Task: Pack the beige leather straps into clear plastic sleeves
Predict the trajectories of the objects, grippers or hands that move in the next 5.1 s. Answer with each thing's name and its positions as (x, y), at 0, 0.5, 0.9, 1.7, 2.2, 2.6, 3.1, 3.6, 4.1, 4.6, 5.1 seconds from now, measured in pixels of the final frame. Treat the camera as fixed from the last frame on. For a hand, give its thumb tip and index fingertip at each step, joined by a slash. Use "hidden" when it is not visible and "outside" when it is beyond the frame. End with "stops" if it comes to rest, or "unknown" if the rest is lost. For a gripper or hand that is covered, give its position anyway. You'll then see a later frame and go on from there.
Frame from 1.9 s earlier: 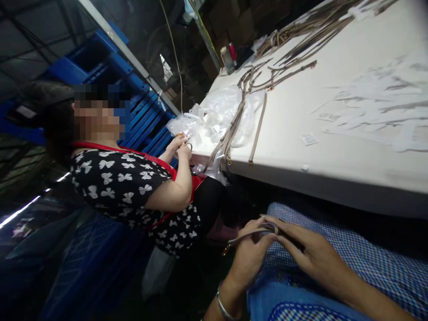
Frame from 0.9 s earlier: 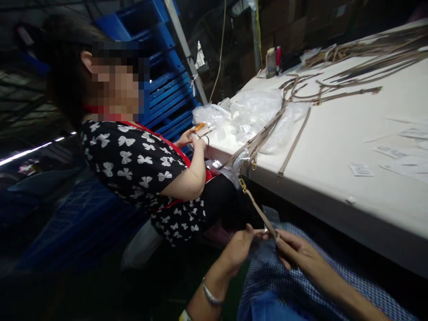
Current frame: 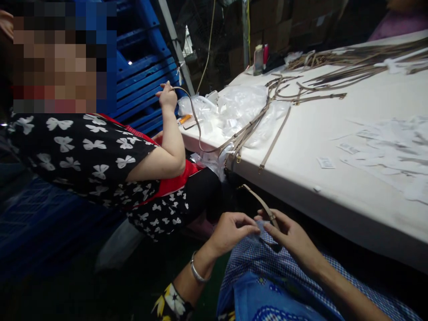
beige leather strap with gold clasps: (274, 223) (278, 213) (282, 226) (294, 237) (276, 244) (267, 238) (262, 234) (257, 233) (246, 223) (261, 216) (267, 238)
clear plastic sleeve: (261, 228) (254, 214) (244, 215) (235, 217) (238, 217) (241, 221) (243, 221) (245, 222) (231, 215) (243, 209) (238, 228)
left hand: (260, 228)/(261, 229) (264, 225)/(265, 215) (252, 212)/(248, 212) (244, 215)/(240, 210) (244, 214)/(241, 211) (245, 215)/(242, 213) (244, 215)/(241, 211) (248, 218)/(245, 212) (230, 209)/(230, 205) (243, 201)/(242, 199) (237, 219)/(236, 216)
right hand: (262, 222)/(259, 215) (265, 211)/(268, 210) (279, 213)/(270, 213) (302, 220)/(278, 208) (280, 230)/(273, 224) (266, 229)/(263, 228) (265, 230)/(263, 229) (256, 228)/(255, 210) (247, 218)/(242, 200) (267, 212)/(254, 195) (276, 239)/(254, 218)

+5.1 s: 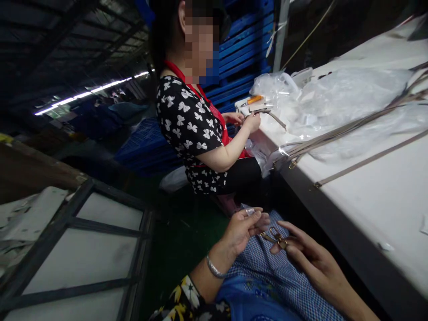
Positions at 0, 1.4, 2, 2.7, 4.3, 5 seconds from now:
beige leather strap with gold clasps: (280, 241) (226, 206) (225, 207) (227, 210) (263, 208) (263, 208)
clear plastic sleeve: (258, 219) (195, 203) (191, 198) (198, 205) hidden (245, 210)
left hand: (261, 213)/(261, 210) (205, 202)/(208, 196) (194, 198)/(198, 192) (215, 220)/(222, 217) unknown
right hand: (287, 246)/(276, 221) (204, 207)/(214, 216) (209, 214)/(211, 210) (226, 234)/(216, 213) unknown

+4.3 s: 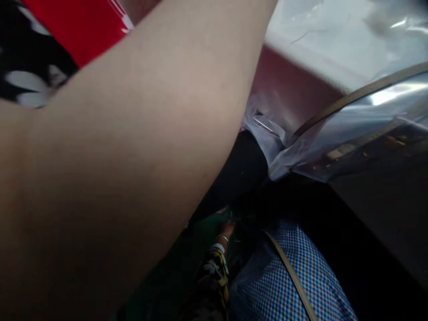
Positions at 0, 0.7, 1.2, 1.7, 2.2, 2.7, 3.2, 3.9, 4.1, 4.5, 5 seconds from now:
beige leather strap with gold clasps: (291, 272) (291, 272) outside hidden hidden outside outside hidden hidden outside outside
clear plastic sleeve: hidden (235, 218) hidden hidden outside hidden hidden hidden hidden hidden hidden

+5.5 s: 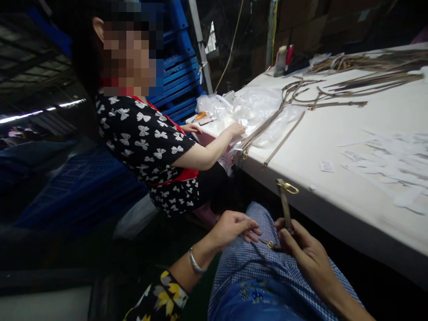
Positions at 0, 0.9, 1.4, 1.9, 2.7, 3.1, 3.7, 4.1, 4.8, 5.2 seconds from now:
beige leather strap with gold clasps: (288, 223) (278, 219) (263, 223) (277, 224) (260, 210) (263, 205) (270, 186) (265, 184) (270, 178) (308, 197)
clear plastic sleeve: (249, 239) (229, 231) (243, 218) (231, 207) (245, 215) (252, 209) (216, 204) (213, 210) (213, 210) (214, 213)
left hand: (258, 222)/(259, 229) (237, 224)/(235, 225) (244, 218)/(247, 219) (237, 204)/(239, 209) (250, 219)/(253, 214) (260, 209)/(265, 210) (229, 180)/(233, 181) (242, 180)/(247, 185) (236, 173)/(239, 186) (245, 190)/(248, 181)
right hand: (280, 231)/(274, 226) (282, 221)/(269, 217) (266, 229)/(258, 234) (271, 206)/(267, 213) (268, 212)/(257, 211) (260, 208)/(245, 186) (275, 189)/(269, 198) (266, 188)/(248, 174) (266, 181)/(272, 195) (270, 165)/(273, 186)

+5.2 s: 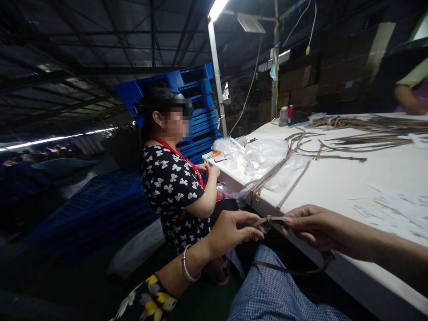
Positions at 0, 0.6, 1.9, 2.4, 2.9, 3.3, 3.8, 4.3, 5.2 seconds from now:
beige leather strap with gold clasps: (314, 250) (282, 235) (289, 234) (264, 225) (272, 243) (270, 240) (262, 232) (260, 250) (252, 299)
clear plastic sleeve: (239, 254) (240, 263) (231, 254) (222, 257) (247, 227) (231, 240) (220, 253) (244, 229) (228, 255)
left hand: (265, 236)/(266, 228) (276, 238)/(281, 244) (253, 209)/(258, 219) (244, 244)/(252, 250) (255, 236)/(257, 208) (255, 238)/(244, 201) (241, 224)/(247, 242) (251, 233)/(251, 220) (236, 263)/(238, 252)
right hand: (284, 220)/(288, 237) (290, 241)/(297, 249) (278, 219)/(284, 233) (268, 228)/(266, 227) (250, 229)/(256, 234) (255, 226)/(251, 223) (269, 228)/(253, 213) unknown

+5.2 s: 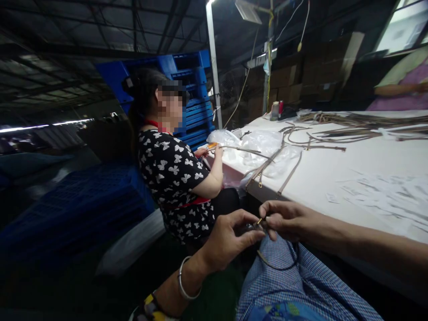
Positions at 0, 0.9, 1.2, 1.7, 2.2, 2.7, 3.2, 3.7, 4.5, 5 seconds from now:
beige leather strap with gold clasps: (289, 264) (249, 210) (279, 220) (285, 213) (306, 201) (289, 169) (257, 147) (239, 158) (227, 165) (245, 185)
clear plastic sleeve: (254, 230) (235, 231) (247, 230) (270, 234) (263, 223) (241, 204) (236, 200) (226, 214) (240, 212) (252, 217)
left hand: (265, 235)/(263, 227) (248, 210)/(250, 210) (265, 211)/(260, 201) (281, 206)/(279, 214) (265, 184)/(263, 191) (244, 150)/(238, 159) (221, 137)/(218, 145) (220, 150)/(219, 156) (240, 147)/(238, 156) (261, 151)/(258, 160)
right hand: (266, 219)/(262, 220) (252, 207)/(239, 201) (266, 203)/(261, 200) (286, 212)/(283, 206) (283, 189)/(262, 180) (262, 154)/(243, 143) (244, 140)/(227, 131) (251, 153)/(234, 145) (265, 157)/(245, 148) (267, 160)/(247, 148)

